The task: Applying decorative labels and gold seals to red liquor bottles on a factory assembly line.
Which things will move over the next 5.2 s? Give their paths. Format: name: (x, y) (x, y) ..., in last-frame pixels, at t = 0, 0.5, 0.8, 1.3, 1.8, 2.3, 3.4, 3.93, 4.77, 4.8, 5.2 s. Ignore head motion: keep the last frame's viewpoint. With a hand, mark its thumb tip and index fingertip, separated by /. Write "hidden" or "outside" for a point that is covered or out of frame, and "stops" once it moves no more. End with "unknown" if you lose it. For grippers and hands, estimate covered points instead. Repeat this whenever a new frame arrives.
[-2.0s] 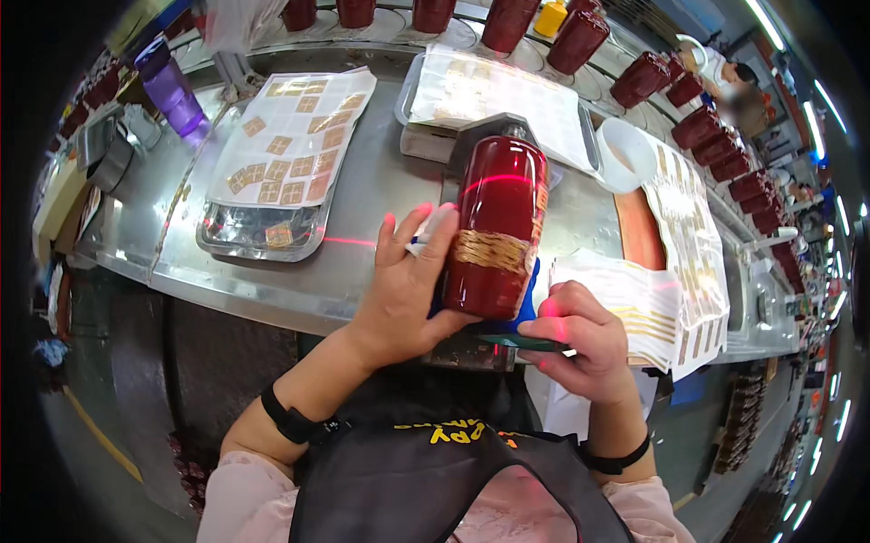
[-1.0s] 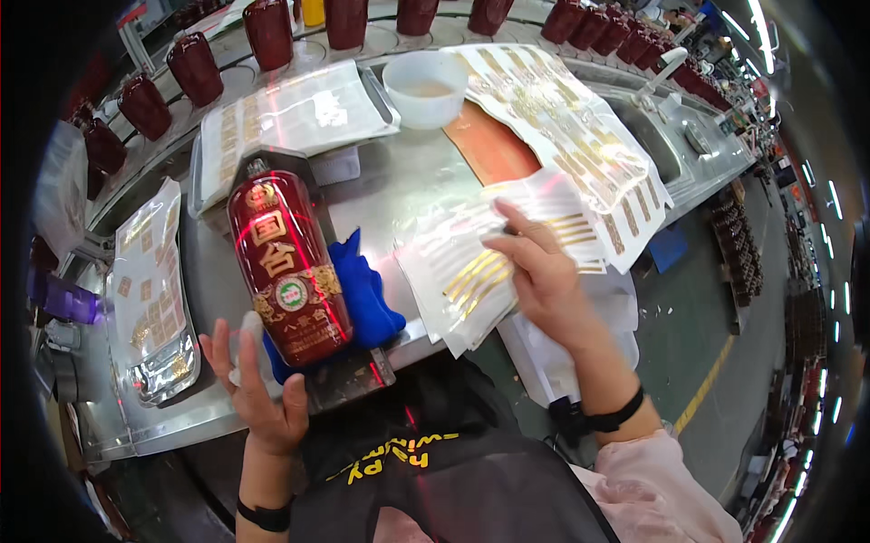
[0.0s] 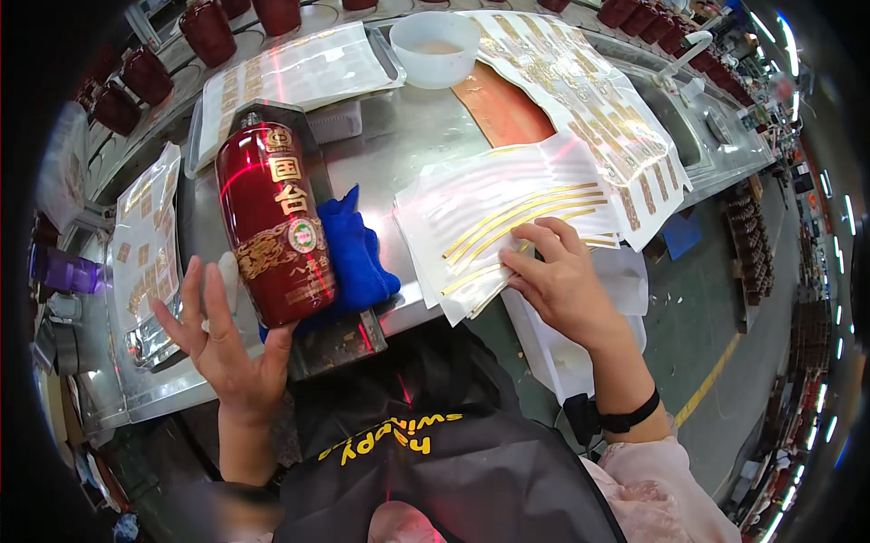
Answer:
green plastic scraper: hidden (525, 255) (530, 257) (536, 254) (533, 258) (574, 276) (530, 303) (591, 279) (393, 322) (385, 321) (398, 283)
thin gold strip decal: (500, 266) (490, 271) (513, 275) (529, 273) (537, 272) (572, 263) (564, 246) (586, 226) (344, 328) (333, 333) (217, 383)
left hand: (288, 318)/(210, 266) (298, 344)/(254, 303) (361, 359)/(373, 352) (425, 343)/(447, 300) (446, 331)/(461, 293) (449, 331)/(462, 295) (490, 269)/(498, 257) (486, 255)/(485, 256) (357, 349)/(346, 344) (352, 352)/(341, 347) (289, 331)/(258, 302)
right hand: (518, 279)/(512, 261) (506, 288)/(500, 266) (516, 286)/(517, 272) (522, 278)/(525, 272) (523, 281)/(524, 273) (561, 281)/(562, 262) (537, 279)/(530, 267) (587, 272)/(582, 245) (399, 329)/(386, 300) (381, 351)/(366, 323) (372, 325)/(374, 316)

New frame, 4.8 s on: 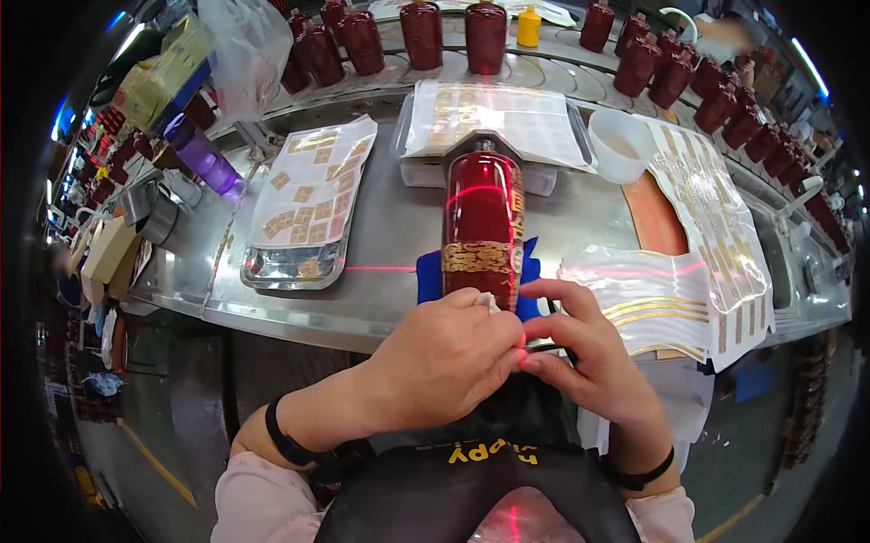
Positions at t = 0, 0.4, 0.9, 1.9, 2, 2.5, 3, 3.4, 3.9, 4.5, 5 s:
green plastic scraper: (542, 346) (566, 321) (544, 295) (552, 315) (552, 315) (550, 313) (551, 316) (546, 318) (561, 311) (567, 312) (568, 312)
thin gold strip decal: (563, 326) (509, 326) (494, 323) (498, 309) (498, 310) (492, 309) (496, 310) (498, 310) (507, 312) (512, 313) (515, 313)
left hand: (517, 357)/(512, 349) (451, 322)/(435, 287) (473, 317)/(474, 293) (476, 303)/(446, 271) (477, 302)/(445, 270) (468, 299)/(442, 267) (476, 304)/(442, 268) (464, 344)/(465, 344) (456, 340)/(462, 347) (460, 334)/(476, 350) (469, 336)/(487, 342)
right hand: (528, 367)/(527, 341) (530, 345)/(534, 339) (511, 339)/(514, 333) (518, 316)/(526, 312) (518, 317)/(527, 311) (516, 316)/(525, 308) (518, 316)/(525, 309) (516, 314)/(524, 310) (534, 317)/(541, 323) stops

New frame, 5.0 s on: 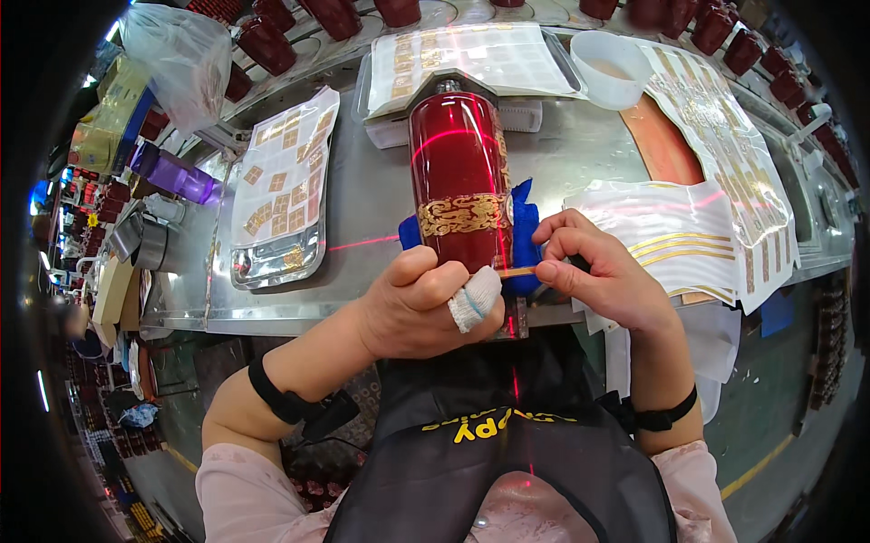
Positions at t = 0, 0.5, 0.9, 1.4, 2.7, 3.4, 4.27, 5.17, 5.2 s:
green plastic scraper: (576, 263) (575, 263) (581, 261) (579, 258) (578, 260) (588, 261) (592, 265) (617, 268) (619, 270)
left hand: (468, 303)/(487, 310) (459, 314)/(475, 309) (464, 311)/(478, 308) (460, 313)/(477, 313) (461, 321)/(479, 310) (444, 310)/(459, 312) stops
right hand: (539, 273)/(554, 276) (536, 272)/(554, 276) (543, 274)/(560, 276) (540, 269)/(559, 274) (539, 272)/(559, 272) (551, 276)/(568, 275) (555, 278)/(572, 277) (571, 280)/(588, 273) (574, 282)/(590, 273)

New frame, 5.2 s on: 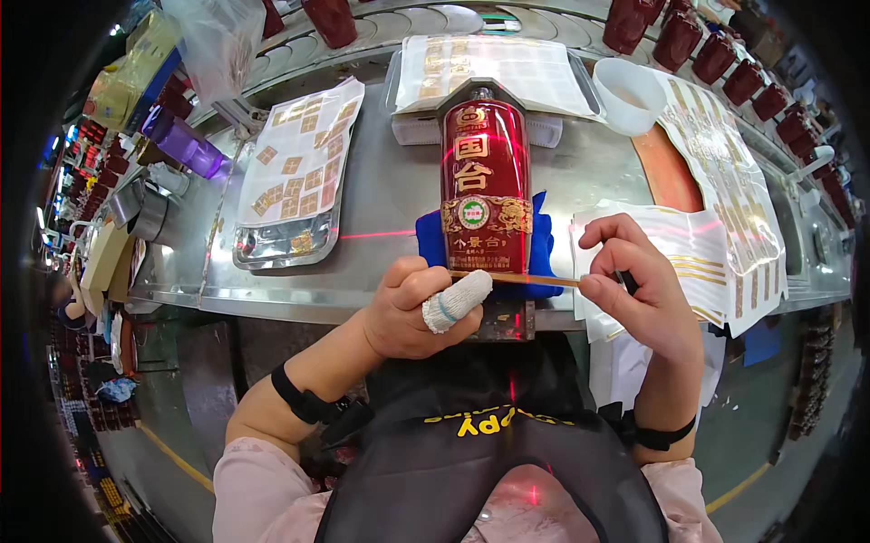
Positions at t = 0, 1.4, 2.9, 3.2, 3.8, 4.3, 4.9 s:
green plastic scraper: (625, 281) (602, 275) (590, 270) (584, 271) (579, 266) stops
left hand: (456, 307)/(471, 311) (465, 308)/(484, 311) (470, 299)/(488, 308) (460, 322)/(477, 312) (467, 303)/(486, 308) (467, 312)/(490, 306) (472, 304)/(493, 307)
right hand: (583, 289)/(598, 283) (569, 277)/(577, 280) (556, 279)/(571, 281) (549, 279)/(566, 282) (542, 274)/(558, 276) (540, 274)/(553, 276) (538, 280)/(551, 276)

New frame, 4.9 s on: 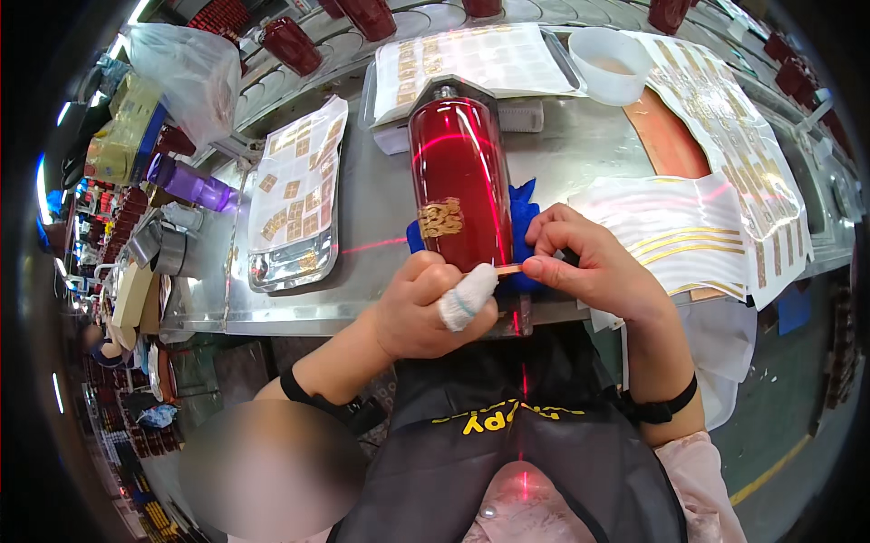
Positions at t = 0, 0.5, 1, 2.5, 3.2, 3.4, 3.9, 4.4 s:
green plastic scraper: (567, 257) (562, 258) (559, 257) (557, 275) (542, 277) (538, 277) (534, 279) (530, 278)
thin gold strip decal: (506, 270) (498, 272) (496, 272) (474, 274) (486, 271) (481, 272) (482, 269) (465, 279)
left hand: (470, 303)/(487, 305) (463, 314)/(478, 309) (464, 313)/(474, 303) (458, 281)/(435, 241) (468, 285)/(480, 250) (472, 277)/(449, 216) (476, 274)/(447, 206) (484, 285)/(424, 196)
right hand: (529, 273)/(545, 267) (523, 272)/(546, 267) (521, 270)/(546, 265) (556, 249)/(559, 233) (537, 249)/(543, 235) (523, 253)/(533, 235) (522, 258)/(531, 243) (522, 255)/(529, 243)

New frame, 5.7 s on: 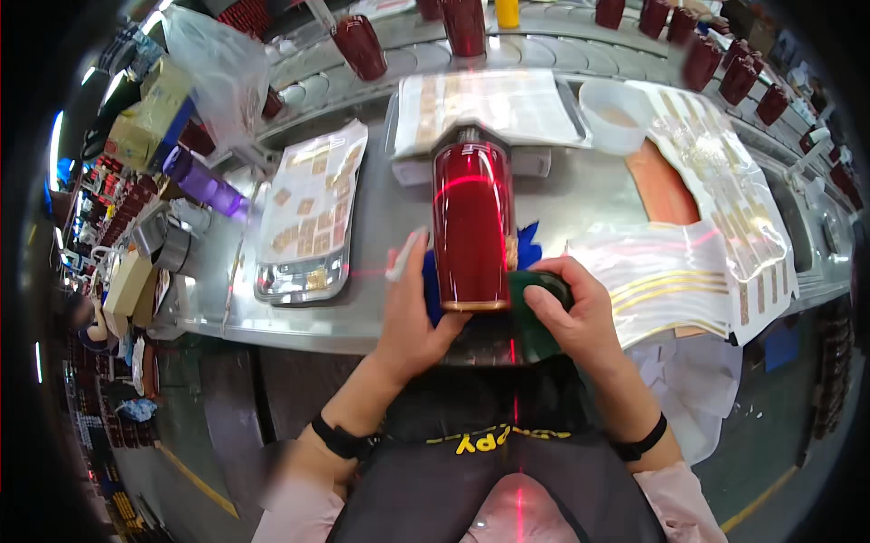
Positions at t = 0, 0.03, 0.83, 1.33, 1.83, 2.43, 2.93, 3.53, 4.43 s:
red liquor bottle: (473, 223) (473, 223) (479, 228) (479, 228) (476, 226) (491, 238) (483, 231) stops
green plastic scraper: (537, 312) (542, 310) (644, 264) (598, 230) (626, 130) hidden hidden hidden hidden
thin gold strip decal: (476, 305) (476, 306) (482, 315) (482, 315) (489, 313) (494, 330) (488, 317) stops
square gold seal decal: hidden hidden hidden (358, 164) (577, 129) (530, 167) (483, 207) stops
left hand: (472, 314)/(427, 238) (471, 314)/(425, 238) (285, 196)/(267, 200) (335, 171)/(351, 169) (467, 292)/(435, 198) (480, 323)/(429, 220) (467, 283)/(430, 196) (462, 191)/(444, 160) (469, 197)/(441, 165)
right hand: (534, 289)/(539, 274) (536, 289)/(541, 273) (657, 243)/(643, 220) (596, 212)/(579, 185) (593, 126)/(596, 132) (608, 113)/(609, 113) (489, 198)/(498, 188) (505, 222)/(497, 186) (504, 232)/(501, 191)

